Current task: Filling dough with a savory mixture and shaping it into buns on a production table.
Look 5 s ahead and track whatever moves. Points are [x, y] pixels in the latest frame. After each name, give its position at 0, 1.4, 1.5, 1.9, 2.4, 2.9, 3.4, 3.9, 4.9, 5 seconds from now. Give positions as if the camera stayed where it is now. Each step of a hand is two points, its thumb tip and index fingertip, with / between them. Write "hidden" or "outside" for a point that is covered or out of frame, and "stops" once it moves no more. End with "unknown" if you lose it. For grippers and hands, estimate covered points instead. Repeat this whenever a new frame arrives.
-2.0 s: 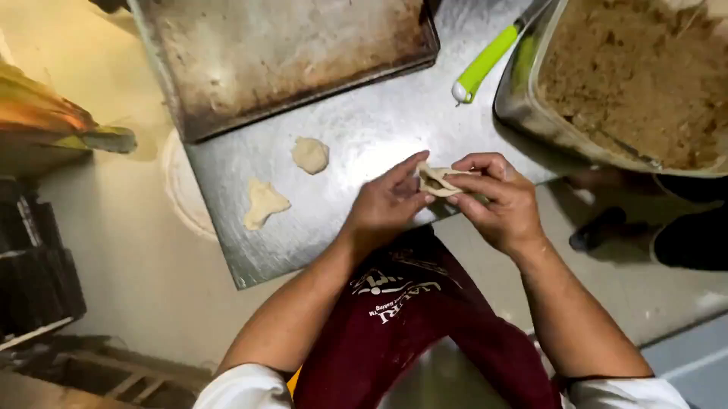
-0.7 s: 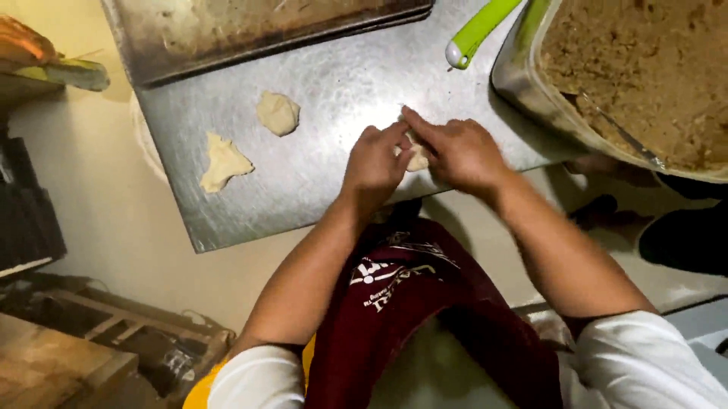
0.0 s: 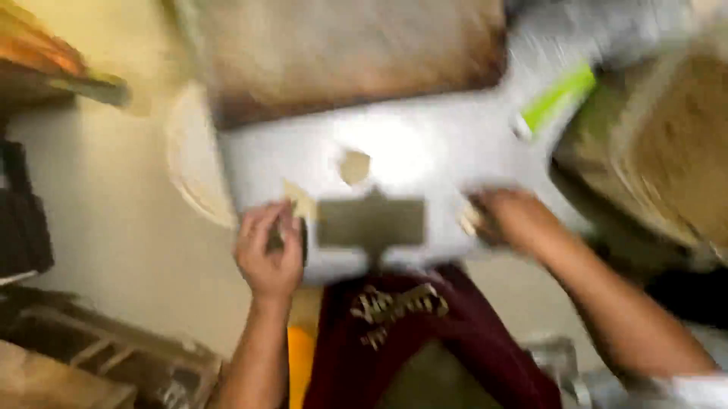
pale dough bun: [471, 218] hidden hidden outside stops
pale dough bun: [354, 167] [414, 181] [410, 181] [412, 196] [410, 214] [425, 202] [582, 188] [551, 207] [457, 208] [457, 205]
metal spoon: hidden hidden hidden hidden hidden [653, 174] [679, 207] [711, 189] [702, 214] [702, 214]
left hand: [288, 218]/[284, 208] [418, 223]/[423, 201] [422, 214]/[424, 189] [426, 243]/[437, 206] [435, 224]/[427, 210] [452, 203]/[448, 192] [628, 198]/[637, 180] [586, 218]/[615, 188] [465, 214]/[465, 204] [467, 208]/[461, 207]
right hand: [474, 222]/[471, 207] [432, 167]/[423, 151] [436, 148]/[430, 134] [432, 175]/[424, 173] [711, 211]/[698, 215] [669, 191]/[667, 208] [718, 254]/[723, 222] [713, 219]/[715, 194] [471, 215]/[467, 207] [469, 217]/[476, 208]

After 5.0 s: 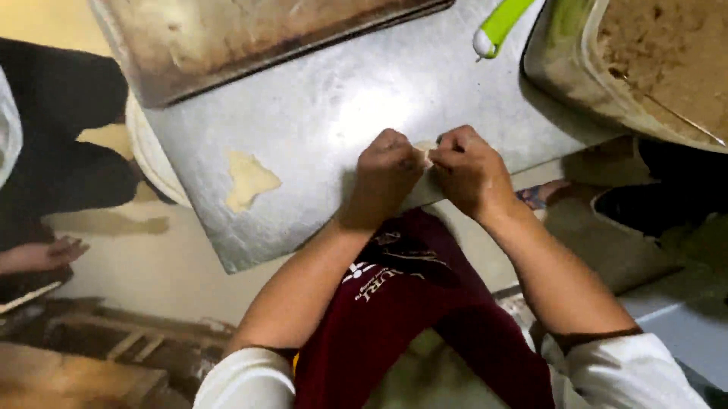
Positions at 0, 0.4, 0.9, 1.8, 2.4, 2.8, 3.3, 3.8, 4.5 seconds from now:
pale dough bun: [424, 153] [407, 143] [338, 66] outside stops
pale dough bun: [248, 180] [248, 180] [248, 180] [248, 180] [379, 143] [360, 159] [387, 156] [399, 160] [413, 128]
metal spoon: [671, 111] [671, 111] [671, 111] [671, 111] [671, 111] [671, 111] [665, 84] [661, 62] hidden
left hand: [425, 154]/[418, 155] [427, 162]/[424, 128] [282, 146]/[263, 114] [34, 118]/[15, 100] [350, 182]/[350, 163] [396, 185]/[392, 155] [373, 146]/[375, 105] [408, 154]/[410, 142] [420, 128]/[424, 110]
right hand: [431, 164]/[438, 153] [429, 155]/[412, 121] [361, 128]/[353, 129] [165, 44]/[171, 66] [392, 154]/[389, 140] [369, 120]/[352, 105] [584, 99]/[563, 94] [706, 114]/[710, 105] [631, 112]/[629, 90]

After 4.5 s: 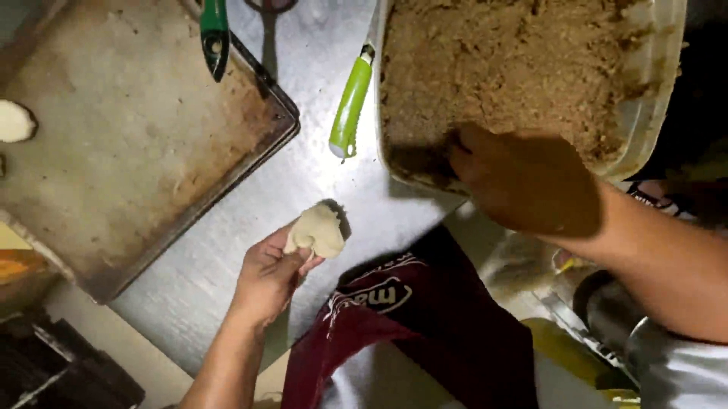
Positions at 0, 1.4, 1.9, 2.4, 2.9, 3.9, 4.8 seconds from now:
pale dough bun: [316, 232] [398, 207] [392, 206] [419, 208] [395, 215] [228, 367] [288, 255]
metal spoon: hidden [518, 172] [517, 162] [498, 178] [515, 171] [513, 160] [513, 160]
left hand: [308, 247]/[315, 220] [403, 239]/[397, 174] [358, 171]/[384, 177] [415, 237]/[418, 174] [391, 246]/[393, 180] [269, 349]/[243, 277] [307, 261]/[293, 248]
right hand: [469, 180]/[459, 162] [544, 196]/[532, 184] [541, 188]/[536, 174] [537, 219]/[536, 204] [556, 200]/[551, 194] [276, 327]/[257, 336] [319, 246]/[305, 238]

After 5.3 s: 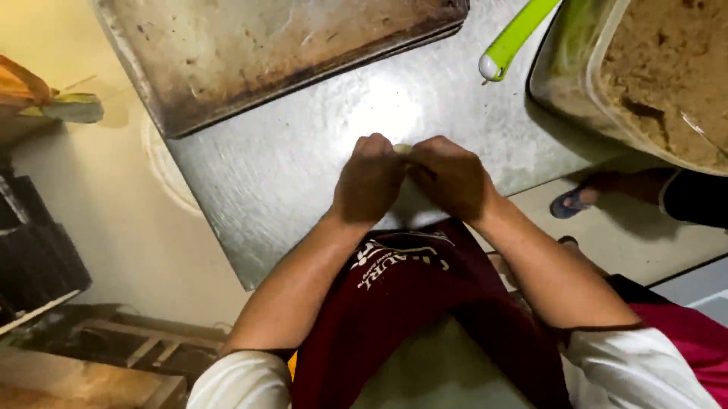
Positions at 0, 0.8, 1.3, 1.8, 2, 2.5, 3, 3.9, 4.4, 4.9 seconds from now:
pale dough bun: [403, 151] [399, 156] [392, 147] [394, 159] [392, 162] outside outside stops
pale dough bun: hidden hidden hidden hidden hidden hidden hidden outside outside [476, 95]
pale dough bun: hidden hidden hidden hidden hidden hidden hidden outside [363, 125] [306, 145]
left hand: [400, 167]/[398, 163] [395, 159]/[392, 146] [395, 157]/[398, 159] [284, 157]/[284, 146] [281, 156]/[281, 143] [281, 167]/[288, 149] [284, 151]/[289, 140] outside [392, 115]/[385, 86] [498, 187]/[527, 121]
right hand: [412, 168]/[408, 159] [405, 152]/[399, 140] [403, 147]/[387, 136] [392, 163]/[382, 133] [387, 172]/[389, 152] outside [324, 3]/outside outside outside outside

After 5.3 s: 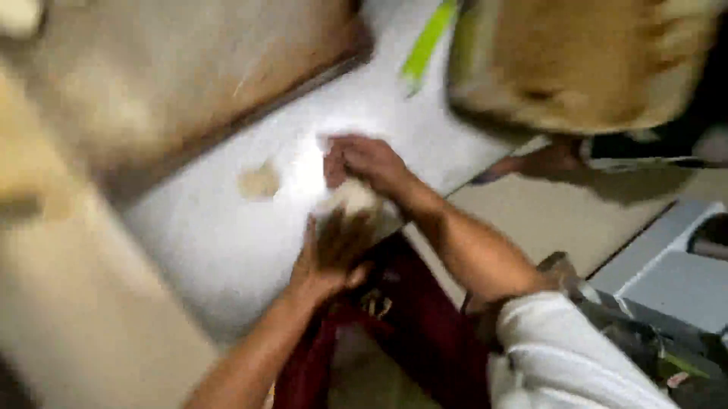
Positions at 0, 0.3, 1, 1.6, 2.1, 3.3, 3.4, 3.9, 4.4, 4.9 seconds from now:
pale dough bun: [354, 200] [351, 204] [357, 207] [349, 202] [405, 164] [343, 195] [352, 194] [372, 186] [362, 192] [370, 193]
metal spoon: [569, 108] [555, 105] [525, 98] [582, 93] [515, 130] [560, 110] stops
left hand: [368, 267]/[366, 229] [360, 227]/[316, 192] [364, 211]/[362, 218] [346, 191]/[346, 191] [413, 180]/[418, 150] [362, 238]/[307, 168] [351, 238]/[308, 163] [367, 188]/[365, 186] [363, 201]/[342, 167] [349, 196]/[356, 175]
right hand: [346, 152]/[327, 162] [583, 105]/[581, 86] [547, 111]/[549, 107] [600, 108]/[589, 95] [534, 156]/[528, 134] [352, 229]/[332, 206] [361, 211]/[335, 201] [376, 189]/[365, 180] [389, 190]/[355, 163] [376, 199]/[374, 197]

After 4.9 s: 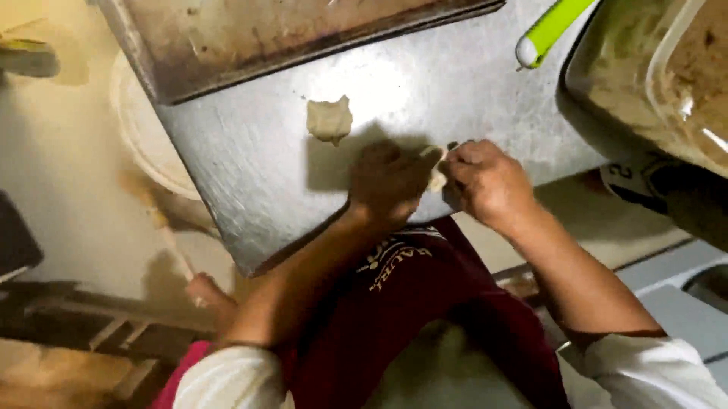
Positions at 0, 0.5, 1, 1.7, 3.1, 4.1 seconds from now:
pale dough bun: [436, 168] [421, 169] outside outside stops
pale dough bun: [329, 119] [329, 119] [329, 119] [412, 150] [422, 146] [682, 134]
metal spoon: [705, 132] [705, 132] [705, 132] [705, 132] hidden outside
left hand: [424, 172]/[440, 150] [303, 167]/[306, 144] [229, 111]/[232, 93] [364, 186]/[372, 171] [434, 150]/[426, 131] [721, 135]/[727, 113]
right hand: [447, 180]/[446, 177] [409, 120]/[395, 103] outside [405, 169]/[405, 134] outside outside

